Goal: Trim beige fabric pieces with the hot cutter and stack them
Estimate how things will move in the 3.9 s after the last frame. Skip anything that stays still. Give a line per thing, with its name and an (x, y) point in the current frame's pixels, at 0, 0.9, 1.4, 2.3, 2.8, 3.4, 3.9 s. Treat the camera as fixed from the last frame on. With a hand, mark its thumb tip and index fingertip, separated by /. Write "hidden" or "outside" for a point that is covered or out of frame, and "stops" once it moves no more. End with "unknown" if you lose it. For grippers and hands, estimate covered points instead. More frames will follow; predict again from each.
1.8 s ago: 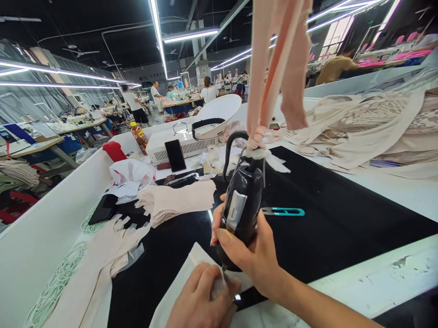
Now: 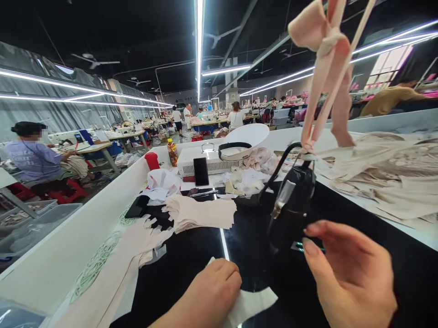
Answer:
beige fabric piece: (238, 308) (183, 295) (177, 274) (205, 211) (201, 211) stops
beige fabric piece: (116, 269) (116, 269) (116, 269) (116, 269) (116, 269) (106, 290) (137, 283)
left hand: (234, 288)/(238, 295) (201, 235)/(202, 224) (167, 230)/(169, 221) (186, 203)/(184, 201) (184, 205)/(181, 202) (130, 252)/(134, 254) (149, 259)/(152, 269)
right hand: (302, 241)/(323, 230) (193, 276)/(197, 278) (202, 269)/(192, 259) (225, 203)/(222, 197) (213, 223)/(204, 219) (200, 256)/(193, 260) (173, 282)/(170, 287)

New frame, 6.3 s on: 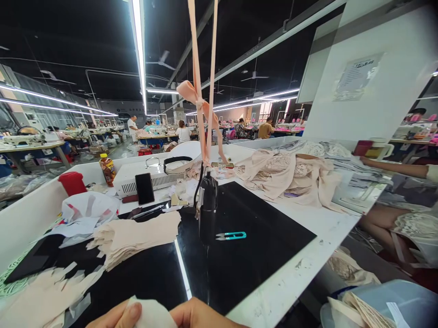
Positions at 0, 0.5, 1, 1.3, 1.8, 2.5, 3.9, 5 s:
black hot cutter: (208, 204) (208, 204) (208, 204) (208, 204) (208, 204) (208, 204) (195, 240) (196, 240)
beige fabric piece: hidden (161, 314) outside outside outside outside (108, 327) (108, 327)

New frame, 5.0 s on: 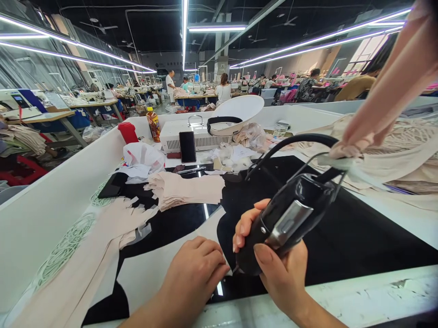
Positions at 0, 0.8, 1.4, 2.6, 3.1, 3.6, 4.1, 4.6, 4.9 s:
black hot cutter: (284, 221) (284, 220) (282, 219) (275, 221) (282, 203) (291, 193) (288, 198) stops
left hand: (224, 264)/(225, 271) (223, 264)/(224, 266) (222, 265)/(225, 267) (222, 264)/(226, 264) (221, 283)/(225, 277) (221, 281)/(224, 283) (230, 245)/(232, 252) (228, 240)/(233, 249) (229, 243)/(233, 254)
right hand: (256, 239)/(258, 212) (255, 239)/(258, 211) (255, 234)/(259, 209) (247, 230)/(252, 210) (240, 213)/(260, 209) (253, 199)/(265, 195) (250, 205)/(264, 198) stops

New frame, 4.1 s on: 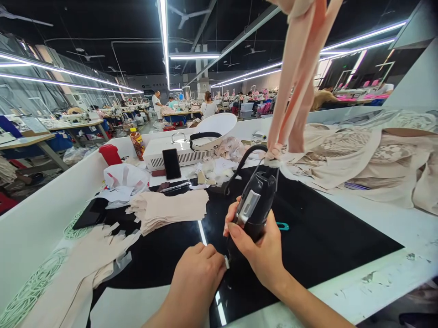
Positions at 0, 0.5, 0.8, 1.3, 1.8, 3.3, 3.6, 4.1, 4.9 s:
beige fabric piece: (152, 308) (151, 309) (151, 309) (151, 309) (151, 309) (151, 309) (151, 309) (149, 312) (149, 319)
left hand: (219, 263)/(221, 272) (215, 259)/(221, 268) (216, 261)/(221, 274) (215, 263)/(220, 277) (215, 261)/(219, 278) (217, 265)/(221, 279) (219, 267)/(223, 278) (216, 284)/(217, 289) (215, 283)/(217, 291)

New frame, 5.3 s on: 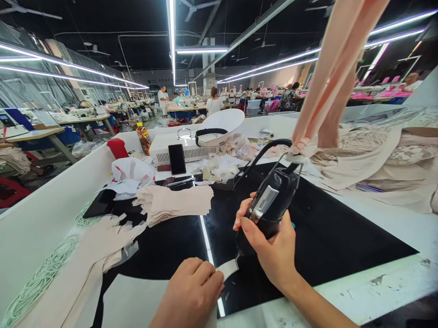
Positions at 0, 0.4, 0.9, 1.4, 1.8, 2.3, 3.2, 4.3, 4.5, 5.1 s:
black hot cutter: (268, 210) (267, 207) (254, 209) (263, 207) (262, 208) (265, 217) (271, 215) (288, 232) (290, 233) (290, 239)
beige fabric piece: (155, 302) (155, 302) (155, 302) (155, 302) (155, 302) (155, 302) (155, 302) (164, 289) stops
left hand: (219, 278)/(221, 283) (221, 277)/(225, 279) (221, 277)/(225, 279) (221, 277)/(225, 280) (221, 277)/(225, 279) (221, 277)/(225, 279) (220, 278)/(227, 278) (192, 288)/(216, 275) (190, 284)/(216, 279) (192, 291)/(212, 289)
right hand: (238, 214)/(251, 206) (238, 211)/(252, 201) (225, 217)/(239, 210) (236, 213)/(249, 202) (234, 214)/(246, 205) (238, 224)/(247, 208) (243, 222)/(251, 208) (249, 235)/(265, 218) (249, 239)/(266, 220) (248, 245)/(266, 225)

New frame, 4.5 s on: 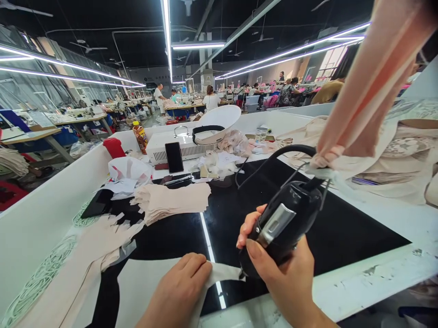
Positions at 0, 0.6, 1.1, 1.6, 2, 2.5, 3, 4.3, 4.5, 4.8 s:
black hot cutter: (282, 228) (282, 234) (284, 238) (281, 231) (256, 217) (246, 213) (243, 217) (239, 225) (239, 224) (231, 213)
left hand: (188, 280)/(213, 274) (190, 286)/(210, 284) (224, 298)/(223, 273) (227, 310)/(225, 277) (230, 310)/(226, 277) (229, 308)/(225, 276) (225, 308)/(224, 280) (214, 308)/(213, 279) (213, 313)/(211, 281) (214, 314)/(210, 281)
right hand: (243, 234)/(260, 215) (242, 240)/(259, 221) (243, 241)/(260, 223) (241, 239)/(257, 220) (225, 224)/(239, 212) (217, 220)/(230, 209) (213, 224)/(227, 215) (207, 234)/(223, 224) (207, 233)/(224, 223) (204, 222)/(219, 214)

